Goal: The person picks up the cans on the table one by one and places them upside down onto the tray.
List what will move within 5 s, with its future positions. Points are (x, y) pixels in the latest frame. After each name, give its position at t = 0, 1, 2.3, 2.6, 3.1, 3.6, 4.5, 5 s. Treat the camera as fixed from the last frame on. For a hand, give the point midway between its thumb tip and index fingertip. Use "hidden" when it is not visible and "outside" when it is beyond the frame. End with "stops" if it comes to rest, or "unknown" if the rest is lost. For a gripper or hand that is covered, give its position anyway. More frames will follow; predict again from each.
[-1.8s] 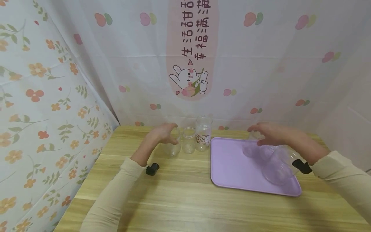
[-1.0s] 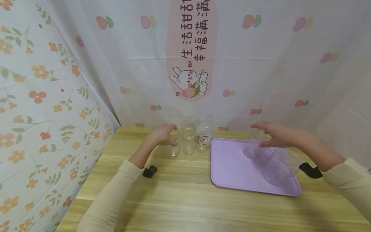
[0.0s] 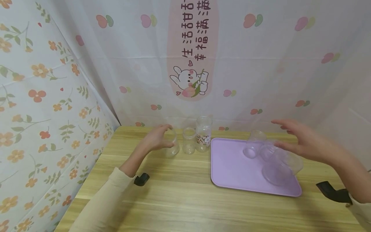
left hand: (174, 137) (168, 138) (157, 136) (157, 136) (158, 136) (159, 137) (163, 138) (164, 138)
right hand: (277, 135) (270, 139) (263, 139) (263, 140) (261, 141) (259, 141) stops

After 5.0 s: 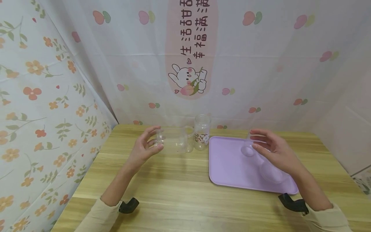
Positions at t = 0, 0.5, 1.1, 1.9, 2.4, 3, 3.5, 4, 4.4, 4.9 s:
wide clear plastic can: (172, 140) (172, 141) (174, 142) (179, 142) (183, 143) (185, 143) (187, 143) (191, 145) stops
left hand: (163, 137) (163, 139) (165, 140) (171, 140) (175, 141) (176, 141) (178, 142) (182, 143) (185, 144) (185, 145)
right hand: (255, 141) (254, 141) (255, 141) (249, 142) (246, 143) (240, 144) (235, 145) (231, 146) (230, 146) (228, 147)

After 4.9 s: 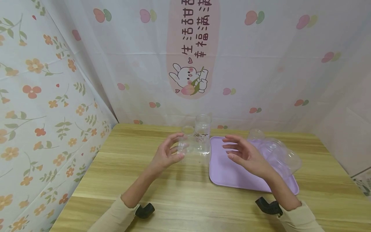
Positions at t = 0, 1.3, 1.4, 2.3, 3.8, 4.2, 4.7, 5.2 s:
wide clear plastic can: (194, 146) (201, 152) (201, 152) (209, 153) (212, 155) (215, 155) (219, 154) (222, 154)
left hand: (186, 145) (191, 147) (192, 147) (200, 148) (199, 149) (198, 149) (194, 147) (190, 145)
right hand: (229, 147) (225, 148) (224, 149) (219, 153) (222, 154) (226, 153) (231, 153) (234, 152)

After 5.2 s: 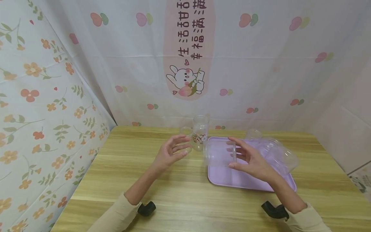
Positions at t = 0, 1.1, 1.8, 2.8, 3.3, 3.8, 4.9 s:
wide clear plastic can: (220, 153) (225, 158) (228, 160) (234, 162) (238, 160) (242, 158) (248, 161)
left hand: (187, 145) (184, 138) (181, 133) (184, 133) (188, 132) (189, 132) (192, 133)
right hand: (231, 152) (236, 155) (238, 158) (239, 159) (240, 158) (243, 156) (247, 160)

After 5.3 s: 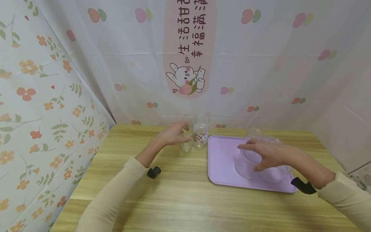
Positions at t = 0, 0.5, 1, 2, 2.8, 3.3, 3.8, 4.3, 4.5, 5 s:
slim clear plastic can: (185, 139) (185, 139) (185, 140) (180, 141) (176, 145) (171, 146) (167, 147) stops
left hand: (192, 134) (191, 135) (190, 136) (185, 137) (174, 142) (167, 145) (162, 146) stops
right hand: (247, 161) (247, 160) (248, 160) (250, 156) (264, 149) (267, 148) (274, 146) (277, 146) (275, 146) (272, 146)

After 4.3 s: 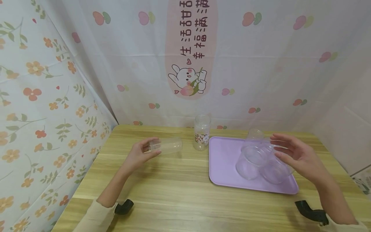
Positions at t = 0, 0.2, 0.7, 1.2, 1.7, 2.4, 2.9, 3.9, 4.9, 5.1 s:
slim clear plastic can: (166, 146) (166, 145) (168, 145) (169, 147) (171, 146) (174, 147) (176, 147) (182, 149) stops
left hand: (161, 146) (161, 146) (163, 146) (164, 147) (166, 148) (169, 148) (171, 147) (176, 148) stops
right hand: (278, 147) (276, 147) (273, 147) (268, 148) (265, 147) (257, 147) (251, 146) (242, 147) (237, 149) (236, 149)

